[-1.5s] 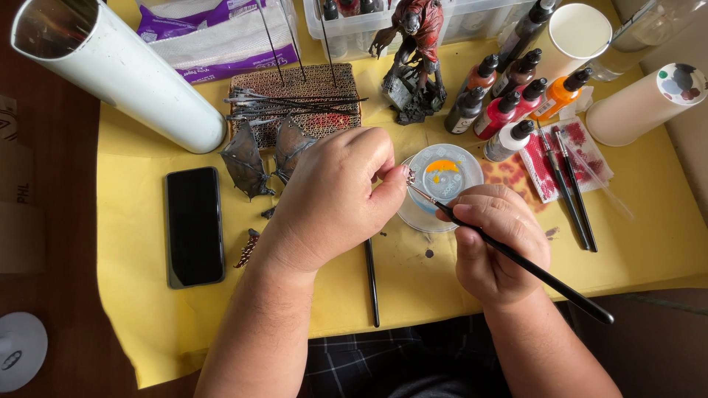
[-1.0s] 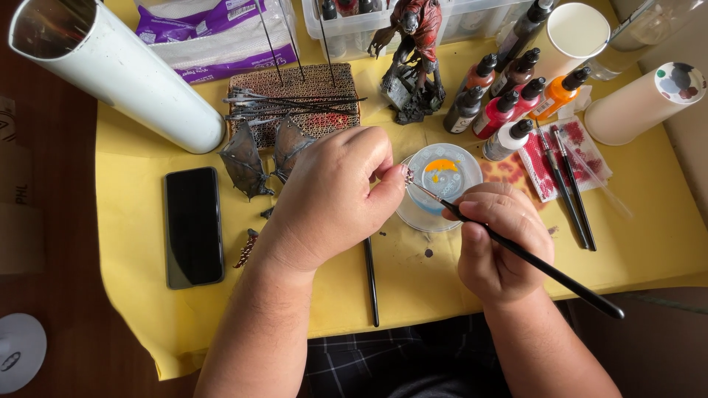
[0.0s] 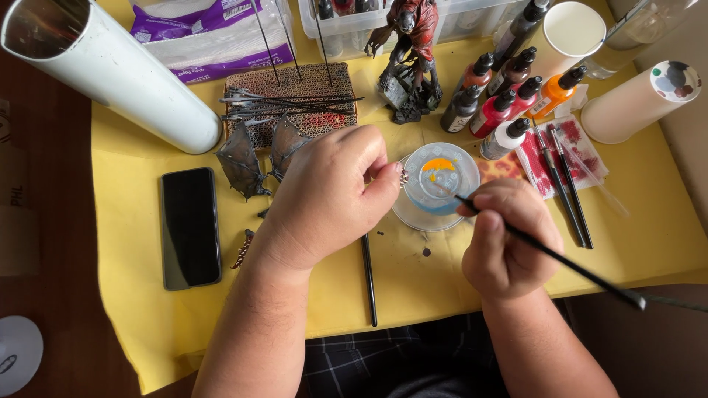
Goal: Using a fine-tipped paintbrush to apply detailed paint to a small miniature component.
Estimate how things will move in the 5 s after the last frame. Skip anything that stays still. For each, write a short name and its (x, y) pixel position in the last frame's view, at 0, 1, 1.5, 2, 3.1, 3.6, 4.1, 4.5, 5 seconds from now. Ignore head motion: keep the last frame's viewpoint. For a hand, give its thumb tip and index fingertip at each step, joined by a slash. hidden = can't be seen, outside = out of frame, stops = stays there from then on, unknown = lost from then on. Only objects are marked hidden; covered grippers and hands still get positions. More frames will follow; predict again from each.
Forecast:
long black fine-tipped paintbrush: (533, 243) (504, 254) (496, 251) (501, 253) (490, 253) (487, 255) (511, 261) (510, 257) (497, 252)
small dark red spiky miniature part: (400, 177) (389, 182) (391, 182) (391, 183) (387, 182) (387, 181) (385, 176) stops
left hand: (387, 165)/(365, 175) (374, 161)/(356, 176) (376, 160)/(358, 175) (375, 162)/(357, 176) (373, 158)/(351, 172) (373, 158)/(353, 173) (370, 154)/(346, 168) (367, 146)/(359, 161) (367, 149)/(361, 162)
right hand: (492, 215)/(482, 202) (454, 226)/(452, 220) (442, 222)/(440, 216) (448, 225)/(447, 217) (437, 226)/(437, 221) (434, 227)/(434, 219) (462, 234)/(461, 225) (455, 229)/(448, 216) (450, 228)/(439, 215)

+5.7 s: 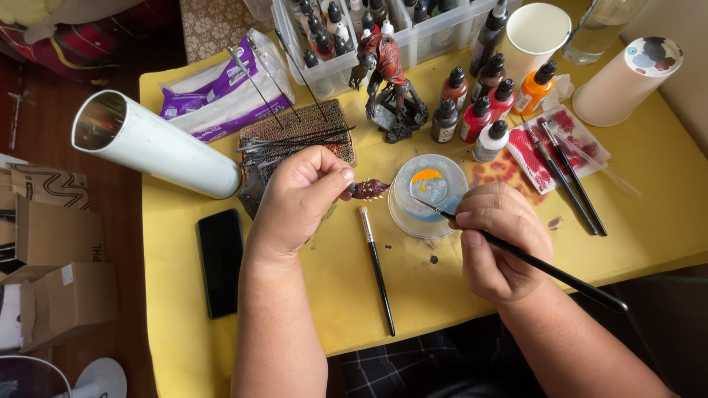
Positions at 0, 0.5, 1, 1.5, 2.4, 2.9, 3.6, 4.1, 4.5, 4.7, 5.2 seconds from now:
long black fine-tipped paintbrush: (518, 253) (529, 245) (516, 247) (517, 241) (515, 252) (507, 250) (506, 250) (506, 249) (516, 253) stops
small dark red spiky miniature part: (367, 190) (381, 179) (390, 175) (387, 174) (396, 181) (396, 182) stops
left hand: (343, 173)/(340, 184) (360, 160)/(361, 164) (371, 157)/(374, 156) (366, 161)/(368, 165) (372, 170)/(373, 163) (373, 171)/(375, 165) stops
right hand: (468, 230)/(458, 219) (481, 222)/(473, 214) (468, 225)/(464, 215) (463, 216)/(462, 211) (465, 228)/(465, 219) (458, 225)/(456, 217) (457, 227)/(454, 216) (456, 226)/(455, 217) (464, 232)/(463, 220) (462, 226)/(462, 217) (463, 225)/(460, 217)

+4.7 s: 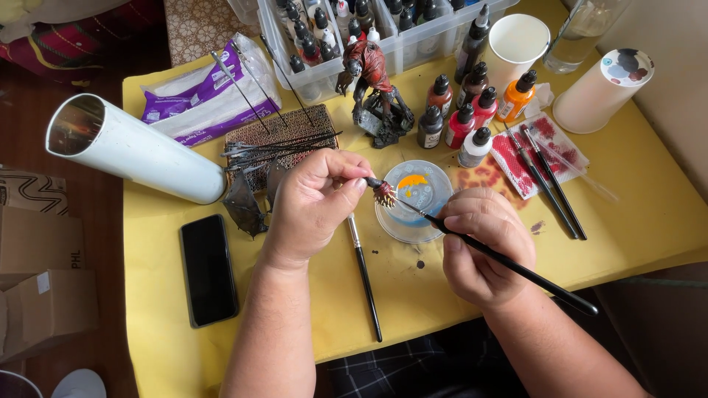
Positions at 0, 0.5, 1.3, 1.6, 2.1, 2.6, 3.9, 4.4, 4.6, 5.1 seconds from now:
long black fine-tipped paintbrush: (496, 255) (495, 255) (498, 259) (500, 260) (488, 263) (480, 261) (499, 261) (497, 261) (510, 262) (515, 265)
small dark red spiky miniature part: (383, 192) (384, 193) (383, 192) (382, 192) (381, 191) (380, 192) (379, 195) (381, 201) (382, 201) (381, 208)
left hand: (361, 181)/(363, 175) (361, 181)/(363, 175) (359, 179)/(362, 174) (360, 180)/(362, 175) (360, 179)/(361, 175) (360, 181)/(361, 174) (355, 181)/(357, 176) (360, 187)/(359, 180) (361, 188)/(360, 181) (359, 196)/(361, 188)
right hand: (447, 233)/(447, 224) (448, 231)/(445, 223) (449, 240)/(445, 229) (450, 241)/(446, 230) (438, 238)/(437, 231) (431, 238)/(429, 229) (452, 243)/(450, 232) (451, 241)/(447, 230) (467, 248)/(464, 234) (470, 249)/(467, 238)

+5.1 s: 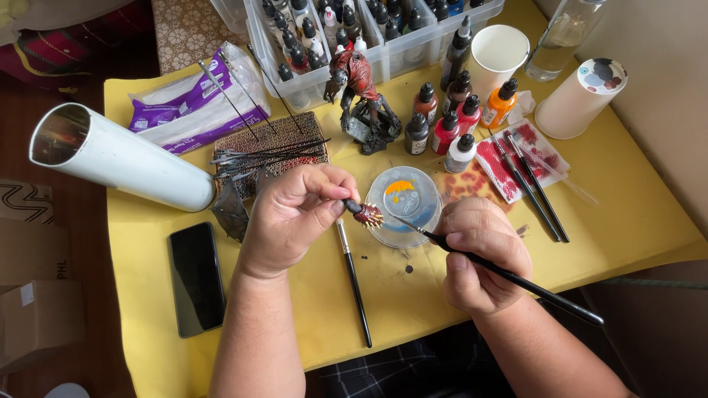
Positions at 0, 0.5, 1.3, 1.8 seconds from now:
long black fine-tipped paintbrush: (496, 269) (488, 265) (510, 276) (381, 373)
small dark red spiky miniature part: (367, 214) (372, 220) (362, 215) (270, 228)
left hand: (346, 202)/(347, 195) (352, 211)/(354, 203) (343, 201)/(346, 197) (242, 227)/(241, 222)
right hand: (453, 254)/(450, 243) (443, 249)/(439, 238) (467, 249)/(456, 236) (365, 367)/(353, 348)

